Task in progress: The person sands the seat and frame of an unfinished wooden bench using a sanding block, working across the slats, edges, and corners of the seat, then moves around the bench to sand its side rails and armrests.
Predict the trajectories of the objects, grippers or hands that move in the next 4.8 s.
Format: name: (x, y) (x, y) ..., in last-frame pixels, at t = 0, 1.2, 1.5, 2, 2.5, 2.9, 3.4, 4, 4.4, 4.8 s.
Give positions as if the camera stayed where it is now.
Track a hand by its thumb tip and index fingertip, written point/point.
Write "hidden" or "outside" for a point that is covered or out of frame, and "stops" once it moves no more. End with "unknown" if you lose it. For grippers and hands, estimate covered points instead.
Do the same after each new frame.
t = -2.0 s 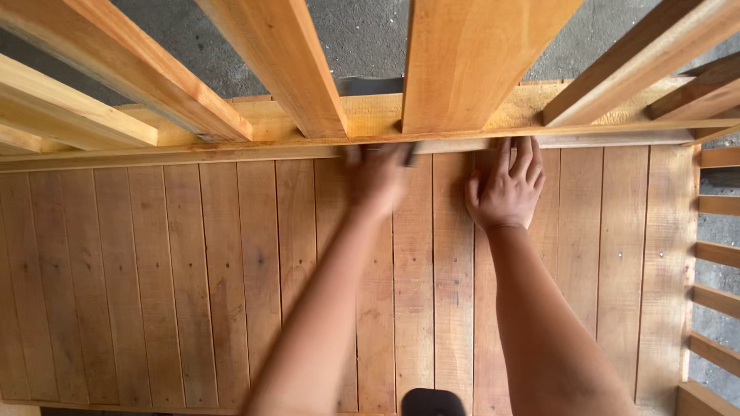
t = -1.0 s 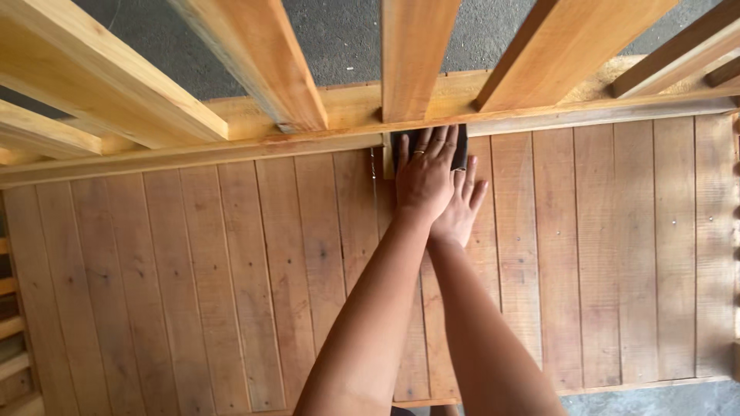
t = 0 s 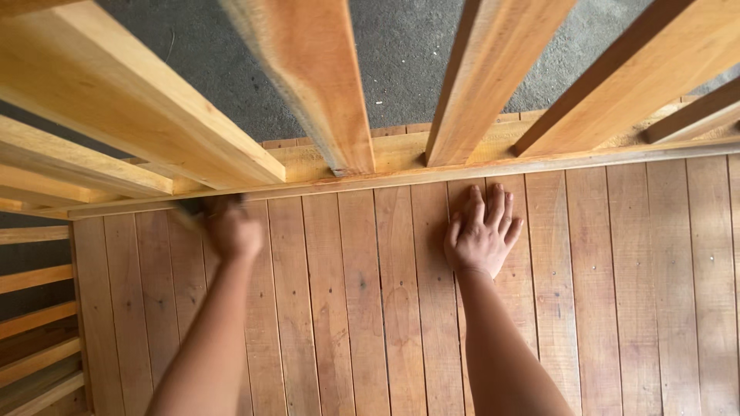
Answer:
dark gray sandpaper block: (210, 205) (303, 198) (390, 193) (264, 202) (244, 204) (334, 197) (393, 186) (423, 237) (528, 174) (376, 169)
left hand: (247, 214)/(240, 188) (329, 200)/(328, 193) (409, 202)/(405, 182) (303, 198)/(298, 183) (280, 208)/(279, 183) (353, 206)/(356, 194) (406, 211)/(412, 178) (395, 224)/(413, 220) (277, 209)/(250, 185) (297, 207)/(265, 175)
right hand: (458, 215)/(477, 186) (458, 220)/(479, 191) (454, 222)/(478, 191) (456, 222)/(475, 192) (454, 222)/(474, 191) (456, 218)/(477, 189) (459, 224)/(486, 185) (422, 258)/(417, 218) (499, 180)/(527, 144) (346, 172)/(345, 151)

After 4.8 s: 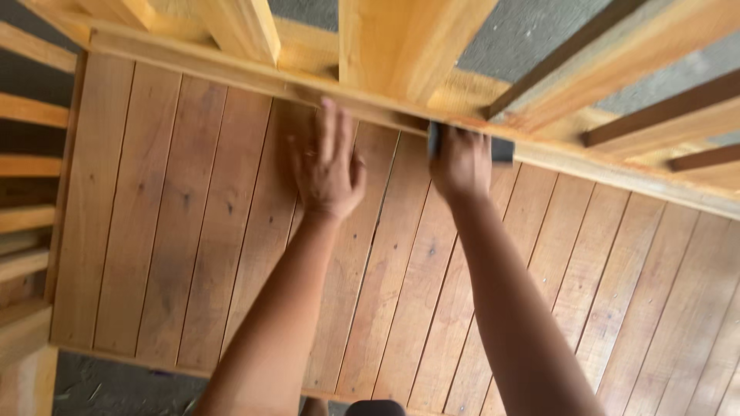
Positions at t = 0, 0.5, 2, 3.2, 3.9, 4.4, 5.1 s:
dark gray sandpaper block: (469, 144) (491, 169) (445, 188) (449, 254) (433, 192) (504, 207) (358, 150)
left hand: (362, 154)/(346, 106) (375, 164)/(373, 116) (326, 158)/(311, 108) (323, 163)/(313, 119) (322, 170)/(315, 127) (316, 164)/(306, 121) (247, 130)/(213, 93)
right hand: (436, 136)/(441, 113) (458, 145)/(466, 122) (420, 216)/(429, 170) (461, 268)/(456, 236) (390, 214)/(411, 164) (468, 201)/(502, 164) (341, 150)/(355, 117)

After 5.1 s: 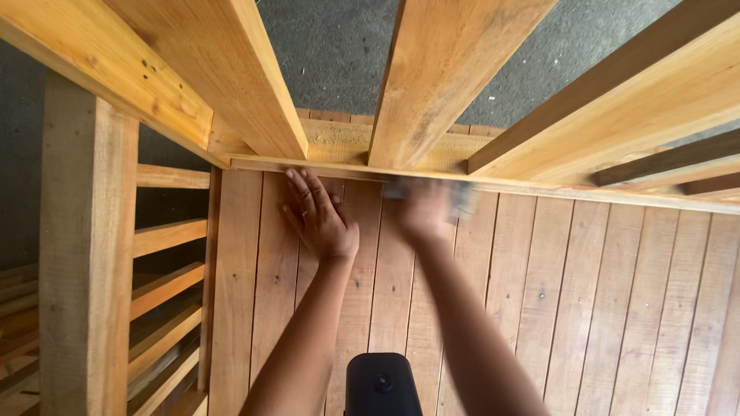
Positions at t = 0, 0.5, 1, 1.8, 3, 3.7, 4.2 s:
dark gray sandpaper block: (428, 194) (406, 205) (303, 186) (311, 179) (330, 187) (341, 187) (426, 199)
left hand: (333, 195)/(302, 168) (283, 209)/(249, 183) (279, 210)/(248, 183) (294, 207)/(258, 177) (291, 209)/(261, 182) (283, 211)/(249, 178) (281, 217)/(245, 182)
right hand: (412, 197)/(420, 164) (383, 199)/(384, 171) (294, 209)/(274, 170) (292, 179)/(271, 153) (302, 194)/(278, 158) (318, 194)/(298, 154) (381, 197)/(390, 163)

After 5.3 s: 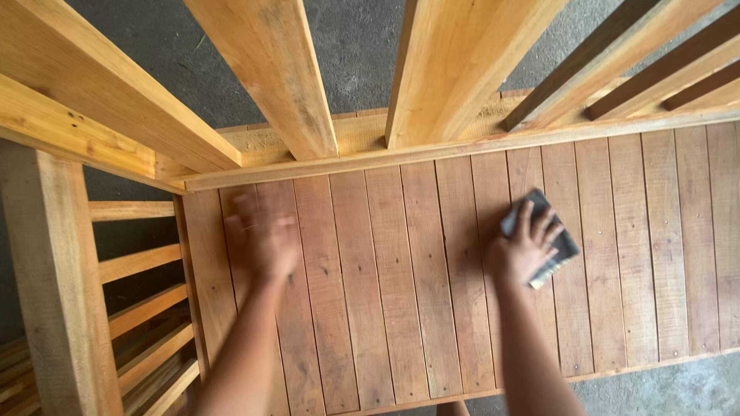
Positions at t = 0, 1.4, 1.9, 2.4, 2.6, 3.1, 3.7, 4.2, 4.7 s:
dark gray sandpaper block: (539, 237) (577, 239) (371, 178) (348, 179) (301, 184) (267, 182) (256, 176) (255, 184) (246, 176)
left hand: (291, 219)/(277, 188) (242, 245)/(227, 213) (273, 219)/(245, 190) (277, 220)/(249, 191) (282, 222)/(252, 191) (289, 219)/(269, 197) (303, 216)/(277, 192) stops
right hand: (497, 224)/(519, 189) (559, 227)/(600, 215) (345, 184)/(339, 148) (329, 184)/(312, 156) (303, 209)/(286, 164) (264, 187)/(236, 162) (257, 188)/(233, 163) (245, 198)/(210, 164) (248, 198)/(220, 158)

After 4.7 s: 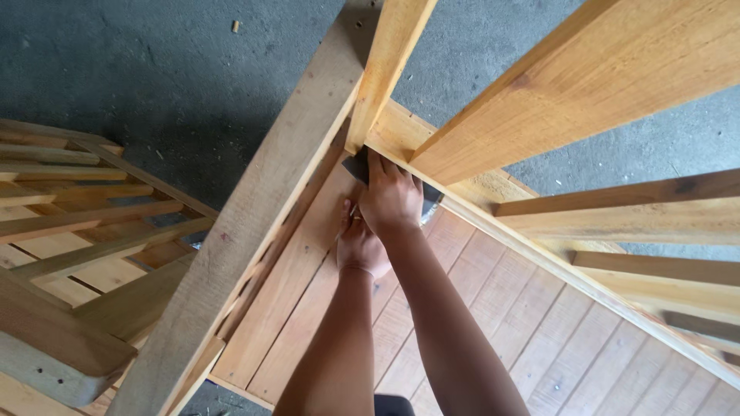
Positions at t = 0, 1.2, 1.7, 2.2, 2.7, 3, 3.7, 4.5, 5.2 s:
dark gray sandpaper block: (391, 183) (403, 192) (432, 214) (468, 241) (478, 243) (410, 199) (401, 190) (424, 204) (393, 189)
left hand: (397, 236)/(383, 198) (393, 235)/(386, 196) (389, 231)/(383, 196) (387, 235)/(379, 192) (383, 235)/(377, 190) stops
right hand: (376, 200)/(382, 152) (386, 197)/(393, 161) (404, 216)/(405, 172) (442, 248)/(446, 207) (457, 247)/(458, 208) (392, 203)/(402, 176) (392, 189)/(403, 176) (407, 199)/(418, 179) (373, 183)/(393, 143)

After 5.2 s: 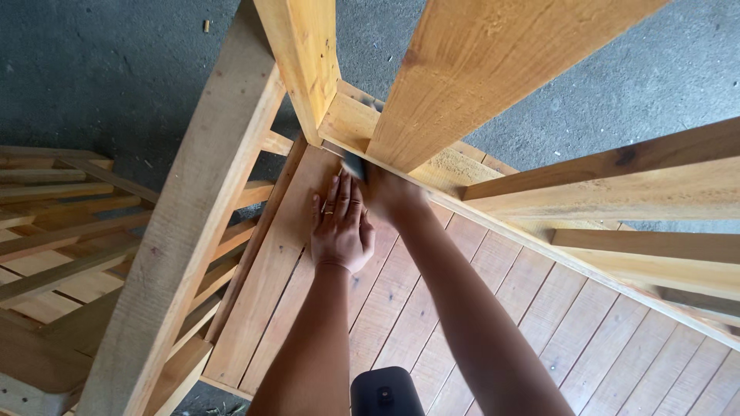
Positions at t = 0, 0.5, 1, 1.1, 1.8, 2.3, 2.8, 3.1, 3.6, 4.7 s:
dark gray sandpaper block: (372, 173) (394, 196) (401, 198) (404, 199) (363, 169) (372, 169) (374, 183) (500, 252) (363, 183) (448, 220)
left hand: (365, 219)/(356, 184) (366, 226)/(356, 185) (366, 220)/(356, 181) (365, 220)/(354, 178) (363, 218)/(354, 183) (361, 215)/(351, 174) (358, 217)/(348, 177) (357, 221)/(347, 179) (350, 222)/(342, 180) (364, 222)/(352, 180)
right hand: (350, 169)/(367, 126) (367, 214)/(372, 161) (366, 215)/(378, 158) (366, 218)/(381, 161) (346, 174)/(357, 151) (364, 175)/(374, 160) (371, 197)/(371, 162) (474, 255)/(487, 214) (366, 178)/(366, 147) (431, 227)/(436, 195)

